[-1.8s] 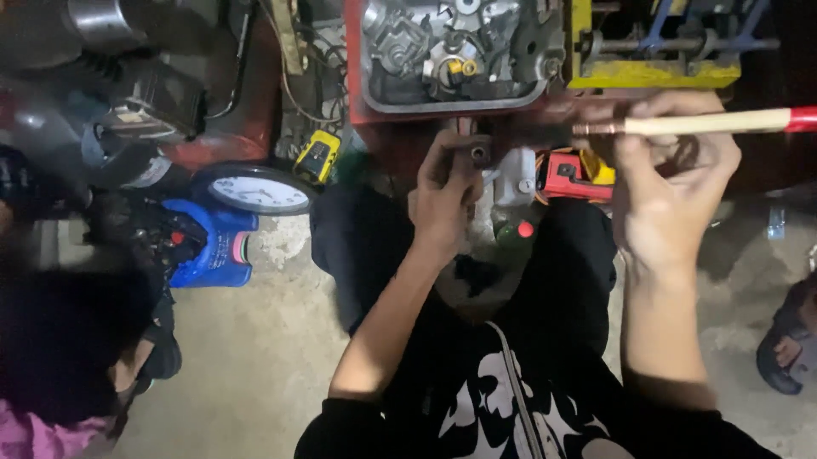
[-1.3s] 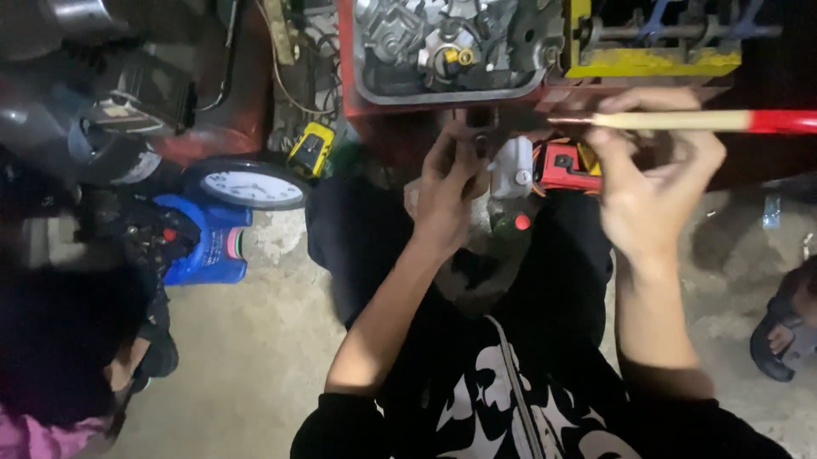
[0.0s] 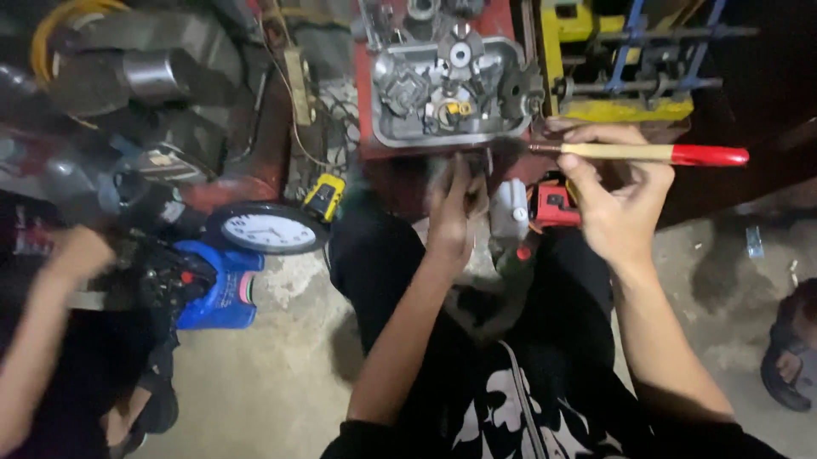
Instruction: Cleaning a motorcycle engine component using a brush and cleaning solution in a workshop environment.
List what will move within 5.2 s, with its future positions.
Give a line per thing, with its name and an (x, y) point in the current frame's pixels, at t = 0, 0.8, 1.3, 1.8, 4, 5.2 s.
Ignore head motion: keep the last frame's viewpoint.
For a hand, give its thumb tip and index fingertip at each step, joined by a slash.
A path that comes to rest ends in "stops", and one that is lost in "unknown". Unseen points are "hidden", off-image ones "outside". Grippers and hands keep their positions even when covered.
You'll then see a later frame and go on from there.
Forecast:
wooden paintbrush with red handle tip: (606, 150) (640, 186) (725, 198) hidden (487, 118) (482, 117)
small dark metal engine part with bushing: (471, 179) (483, 211) (484, 217) (486, 91) (467, 117) (460, 119)
left hand: (458, 156)/(462, 187) (470, 190)/(488, 191) (482, 185)/(504, 201) (481, 64)/(499, 74) (476, 70)/(488, 110) (474, 71)/(480, 99)
right hand: (563, 149)/(573, 141) (582, 190)/(594, 173) (642, 205)/(656, 183) unknown

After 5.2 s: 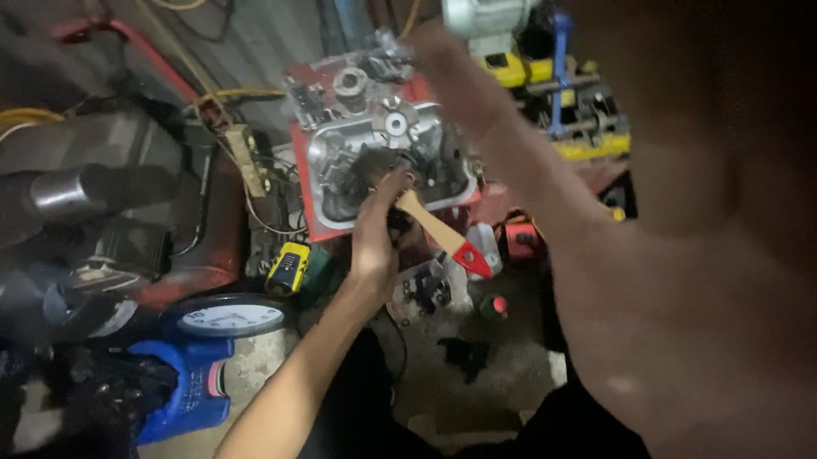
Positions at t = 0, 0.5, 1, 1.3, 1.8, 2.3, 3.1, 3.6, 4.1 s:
wooden paintbrush with red handle tip: (421, 214) (431, 213) (421, 224) (425, 240) (593, 155) (558, 156) (550, 167) (545, 168) (543, 172)
small dark metal engine part with bushing: (398, 219) (407, 217) (396, 230) (405, 250) (417, 257) (418, 225) (423, 237) stops
left hand: (404, 171)/(417, 195) (405, 175)/(418, 185) (396, 183)/(406, 210) (402, 197)/(417, 215) (420, 224)/(444, 202) (407, 200)/(422, 219) (415, 214)/(435, 206) (414, 214)/(425, 224) (417, 216)/(433, 200)

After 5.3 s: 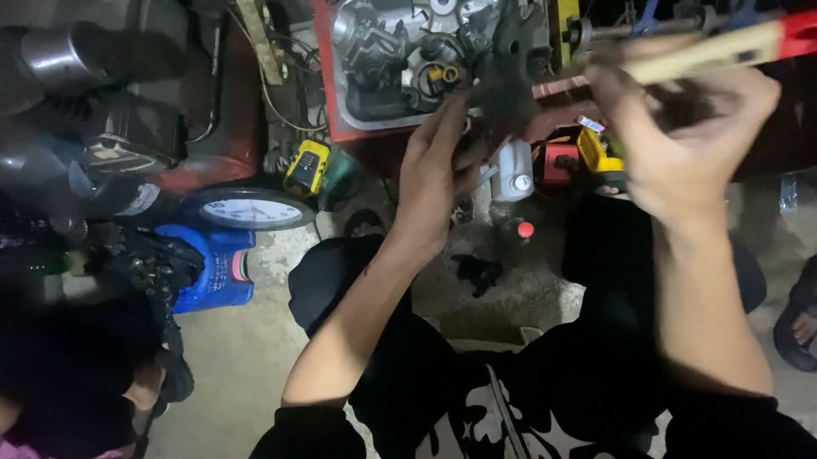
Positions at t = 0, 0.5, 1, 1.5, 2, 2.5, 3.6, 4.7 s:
wooden paintbrush with red handle tip: (651, 68) (639, 75) (630, 85) (631, 95) (628, 84) (632, 64) (633, 64) (638, 60)
left hand: (457, 110)/(477, 86) (460, 112)/(473, 127) (455, 115)/(488, 120) (456, 115)/(472, 109) (459, 115)/(473, 109) (458, 112)/(470, 111) (463, 112)/(477, 124) (462, 113)/(479, 114)
right hand: (600, 65)/(599, 58) (585, 74)/(583, 72) (573, 87)/(573, 92) (586, 82)/(603, 126) (569, 79)/(573, 80) (581, 65)/(581, 59) (587, 60)/(587, 56) (589, 58)/(589, 60)

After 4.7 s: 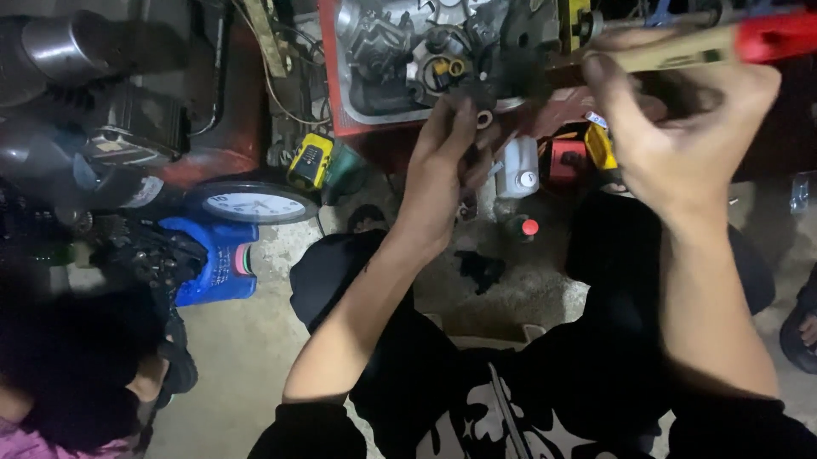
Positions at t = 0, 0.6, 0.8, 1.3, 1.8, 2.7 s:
wooden paintbrush with red handle tip: (651, 57) (657, 59) (650, 56) (648, 60) (658, 60) (659, 33)
left hand: (467, 111)/(484, 112) (472, 112)/(482, 127) (472, 111)/(482, 124) (469, 112)/(477, 129) (473, 119)/(480, 93) (469, 111)/(482, 89)
right hand: (600, 55)/(600, 57) (608, 54)/(611, 52) (598, 55)/(598, 50) (603, 62)/(606, 50) (618, 52)/(615, 53) (611, 34)/(636, 34)

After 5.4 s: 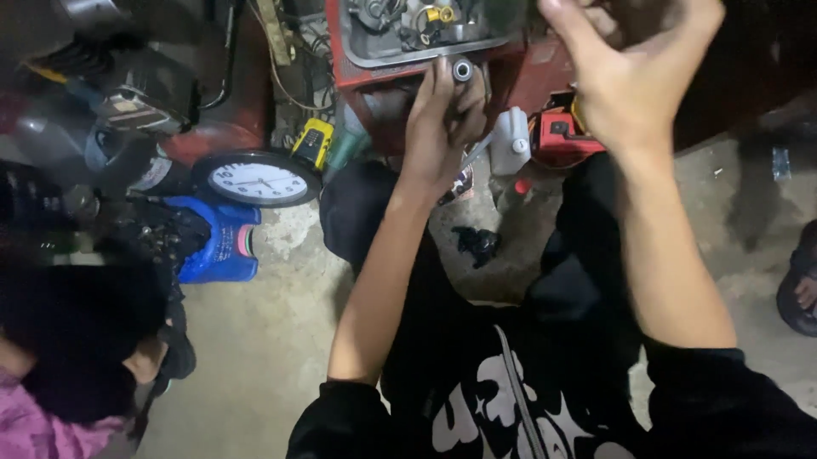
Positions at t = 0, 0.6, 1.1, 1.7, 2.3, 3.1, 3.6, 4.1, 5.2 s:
small dark metal engine part with bushing: (460, 84) (490, 62) (465, 81) (448, 67) (467, 61) (461, 60) (452, 57) (456, 69) (452, 56)
left hand: (446, 61)/(464, 98) (474, 38)/(492, 29) (450, 46)/(464, 46) (443, 58)/(454, 47) (450, 45)/(463, 72) (453, 60)/(460, 41) (439, 56)/(457, 50) (447, 61)/(460, 54) (445, 56)/(452, 38)

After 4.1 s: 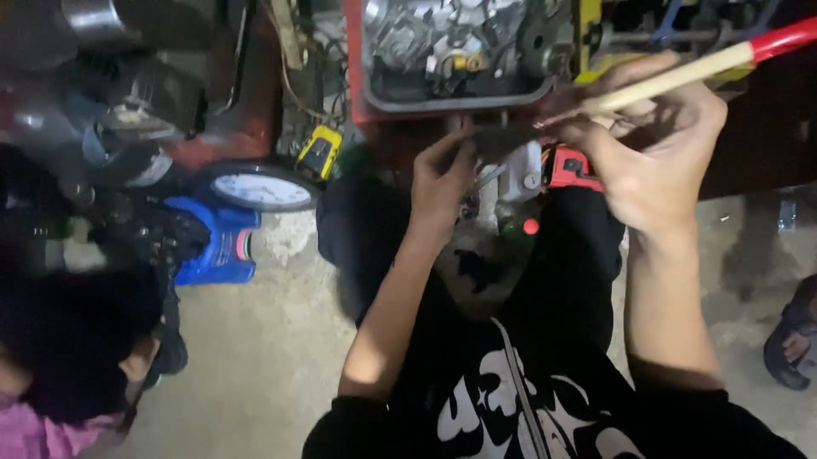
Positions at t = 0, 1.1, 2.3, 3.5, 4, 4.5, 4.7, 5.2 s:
wooden paintbrush with red handle tip: (638, 92) (620, 104) (581, 133) (561, 164) (584, 87) (586, 79) (579, 107) (590, 74)
left hand: (474, 141)/(487, 130) (473, 140)/(482, 117) (476, 144)/(482, 115) (472, 139)/(478, 116) (472, 141)/(475, 115) (471, 138)/(472, 116) (468, 136)/(468, 115) (474, 139)/(475, 114)
right hand: (575, 97)/(585, 93) (565, 107)/(585, 94) (549, 143)/(540, 137) (527, 168)/(512, 157) (544, 106)/(536, 95) (549, 106)/(539, 95) (536, 119)/(537, 102) (541, 92)/(552, 74)

